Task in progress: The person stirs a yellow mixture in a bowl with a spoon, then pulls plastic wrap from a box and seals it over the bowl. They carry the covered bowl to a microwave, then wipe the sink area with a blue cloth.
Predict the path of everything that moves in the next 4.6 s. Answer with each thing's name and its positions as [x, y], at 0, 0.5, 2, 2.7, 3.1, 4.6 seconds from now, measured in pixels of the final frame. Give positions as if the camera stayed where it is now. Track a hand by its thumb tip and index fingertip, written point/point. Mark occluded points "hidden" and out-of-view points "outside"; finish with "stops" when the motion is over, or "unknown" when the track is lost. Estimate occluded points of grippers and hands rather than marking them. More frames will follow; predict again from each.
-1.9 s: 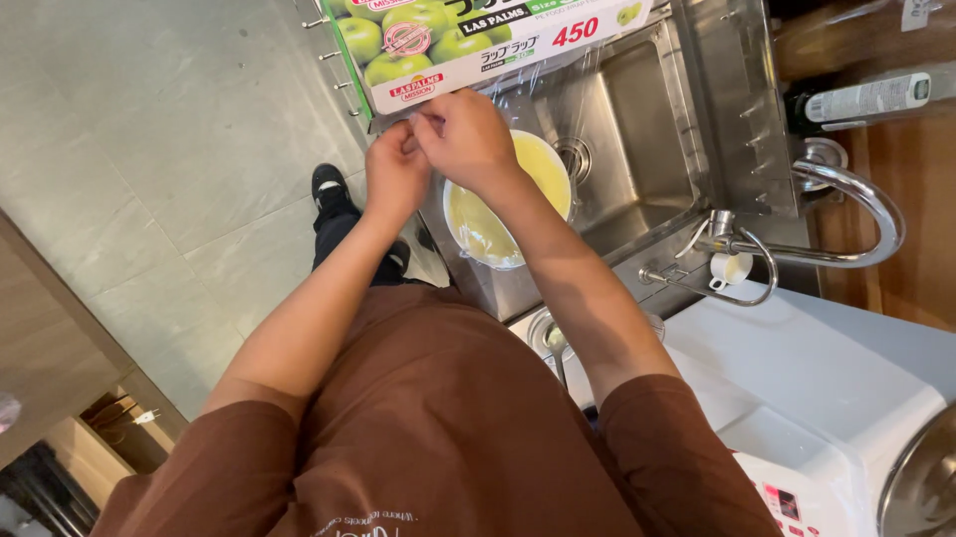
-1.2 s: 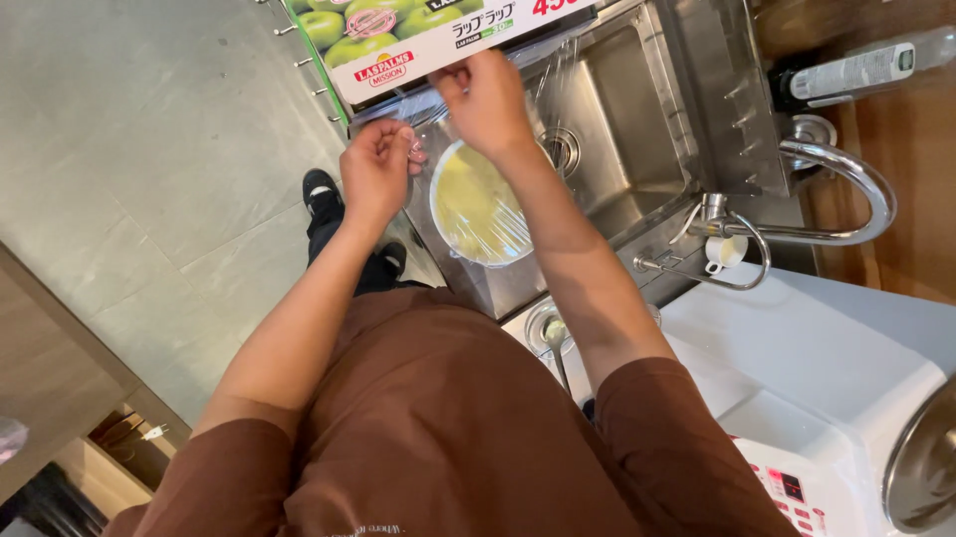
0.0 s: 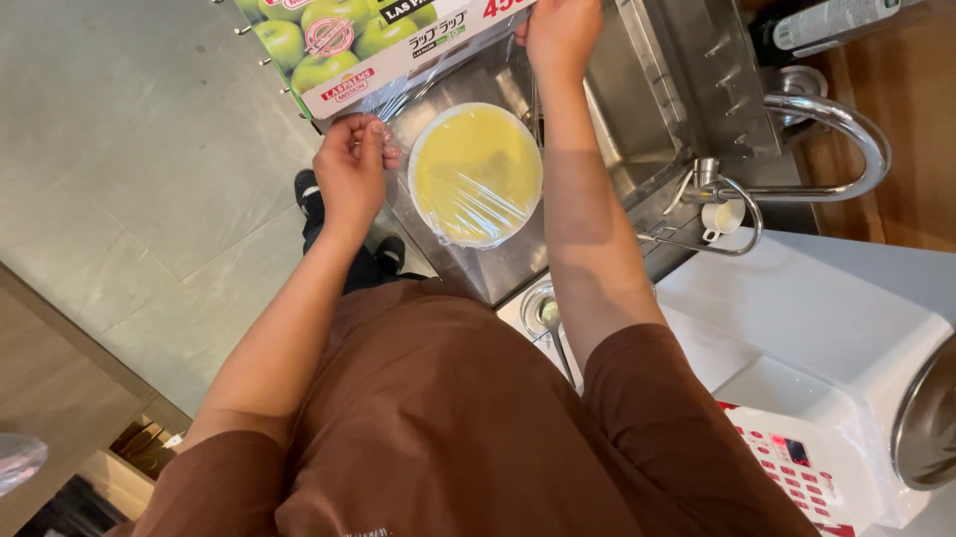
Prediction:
sheet of clear plastic wrap: [466, 146] [477, 145] [471, 163] [474, 170] stops
left hand: [376, 122]/[378, 120] [398, 141]/[397, 136] [404, 170]/[393, 138] [404, 168]/[395, 167] [415, 231]/[428, 219] [437, 116]/[436, 100]
right hand: outside/[539, 1] [539, 13]/[545, 19] [481, 81]/[482, 71] [486, 86]/[496, 110] [552, 106]/[541, 130] [503, 245]/[501, 234]

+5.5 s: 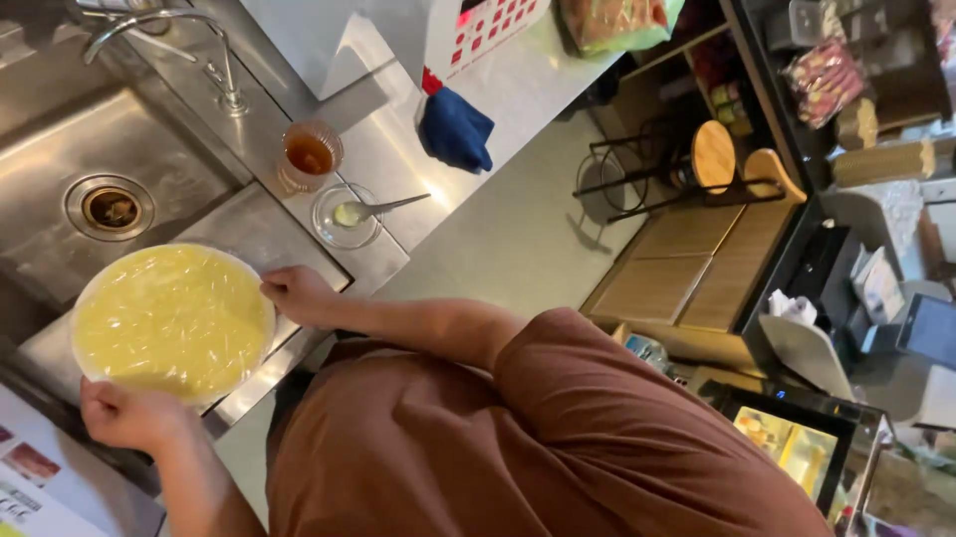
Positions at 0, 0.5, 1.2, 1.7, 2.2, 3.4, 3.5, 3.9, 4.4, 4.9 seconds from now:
white bowl of yellow mixture: [173, 327] [212, 296] [543, 231] [697, 136] [789, 46] outside outside outside outside outside
sheet of clear plastic wrap: [173, 325] [212, 294] [540, 230] [695, 136] [787, 46] outside outside outside outside outside
left hand: [105, 385]/[115, 366] [115, 351]/[127, 322] [496, 226]/[495, 212] [676, 101]/[672, 98] [777, 7]/[773, 9] outside outside outside outside outside
right hand: [261, 290]/[257, 290] [309, 273]/[300, 280] [587, 242]/[572, 238] [721, 171]/[709, 166] [803, 83]/[794, 79] outside outside outside outside outside

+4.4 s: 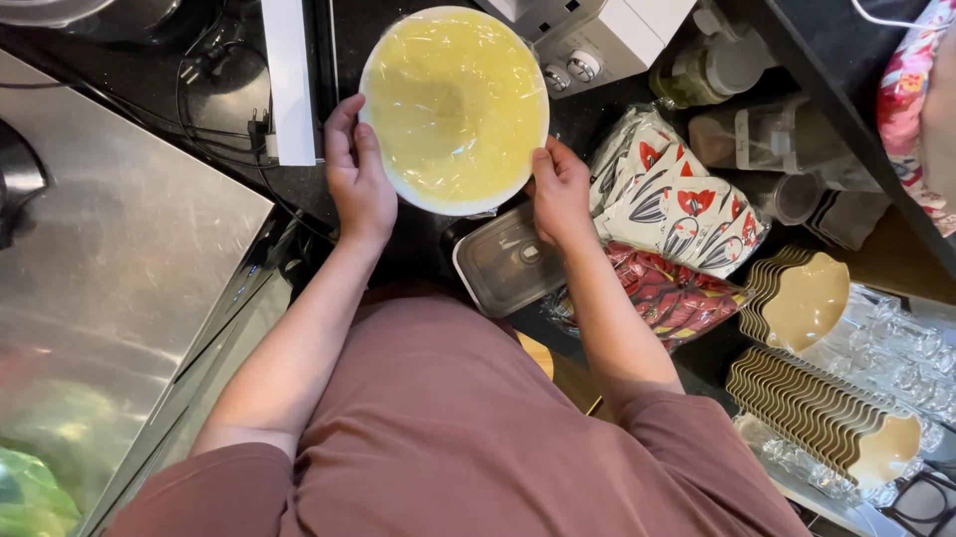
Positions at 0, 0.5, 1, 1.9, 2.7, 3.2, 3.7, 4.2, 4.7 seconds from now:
white bowl of yellow mixture: [454, 110] [437, 69] outside hidden hidden hidden hidden hidden hidden
sheet of clear plastic wrap: [454, 109] [437, 68] outside hidden hidden hidden hidden hidden hidden
white microwave door: [297, 75] [307, 65] [287, 38] [312, 35] outside outside hidden hidden hidden
left hand: [365, 127]/[364, 102] [387, 134]/[359, 85] [366, 159]/[332, 109] [300, 178]/[270, 124] [523, 77]/[516, 40] [307, 298]/[304, 291] [294, 311]/[292, 305] [279, 322]/[279, 317] [293, 342]/[290, 328]
right hand: [538, 148]/[524, 134] [520, 111]/[503, 103] [498, 5]/[478, 3] outside [532, 79]/[529, 88] [541, 60]/[530, 81] [543, 66]/[523, 80] [539, 68]/[521, 82] [493, 130]/[483, 129]

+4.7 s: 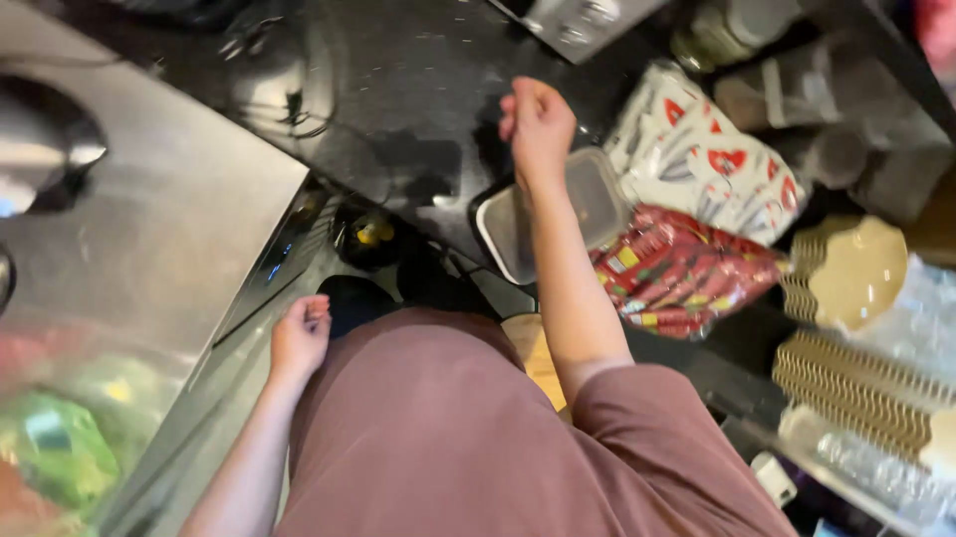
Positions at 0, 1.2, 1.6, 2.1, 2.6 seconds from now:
right hand: [521, 86]/[511, 89] outside outside outside outside

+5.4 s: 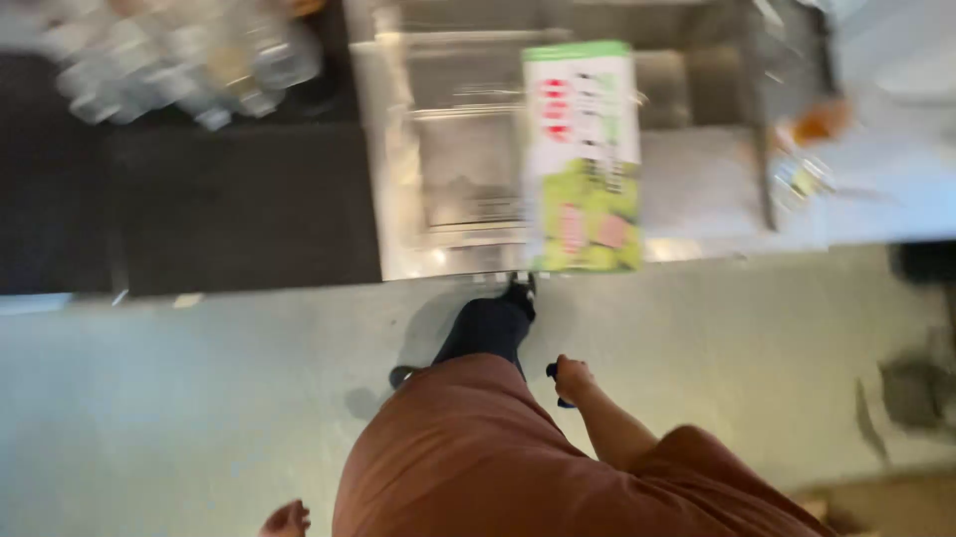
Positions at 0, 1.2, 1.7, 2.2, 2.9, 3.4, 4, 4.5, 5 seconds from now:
blue cloth: [559, 382] outside outside outside outside outside outside outside outside
right hand: [561, 384]/[564, 371] outside outside outside outside outside outside outside outside

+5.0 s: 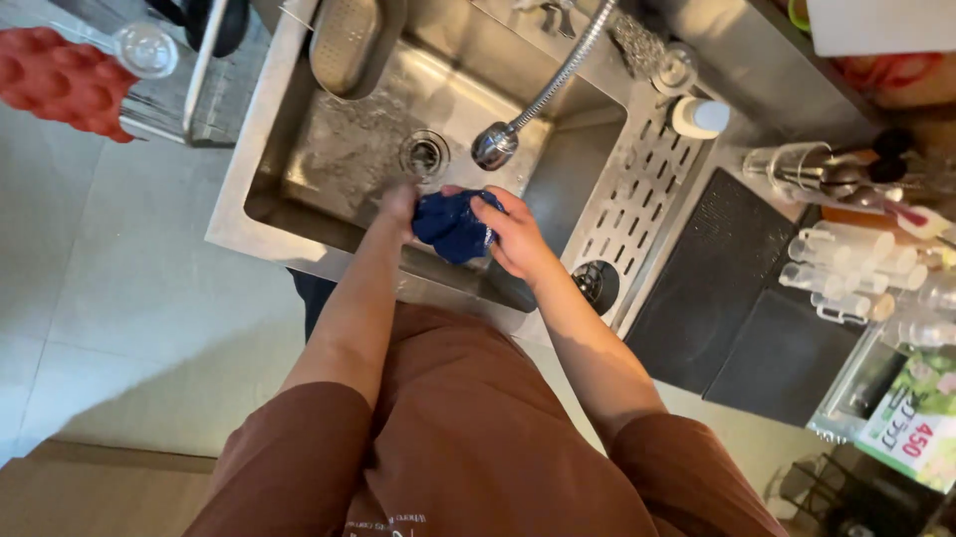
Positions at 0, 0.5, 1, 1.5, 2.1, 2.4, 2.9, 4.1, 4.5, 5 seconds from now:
blue cloth: [454, 224] [428, 204] [439, 203] [426, 199] [463, 204] [417, 177] [488, 210] [443, 187] [532, 235] [522, 221]
left hand: [424, 178]/[431, 189] [418, 174]/[443, 181] [414, 179]/[432, 185] [426, 174]/[450, 184] [414, 173]/[420, 174] [411, 158]/[439, 172] [449, 238]/[432, 178] [431, 204]/[433, 178] [485, 258]/[506, 231] [519, 258]/[514, 225]
right hand: [478, 195]/[466, 196] [426, 213]/[442, 202] [470, 161]/[460, 175] [424, 171]/[433, 158] [504, 195]/[493, 195] [404, 182]/[422, 179] [500, 176]/[482, 180] [568, 52]/[562, 25] [518, 226]/[539, 194] [545, 206]/[552, 201]

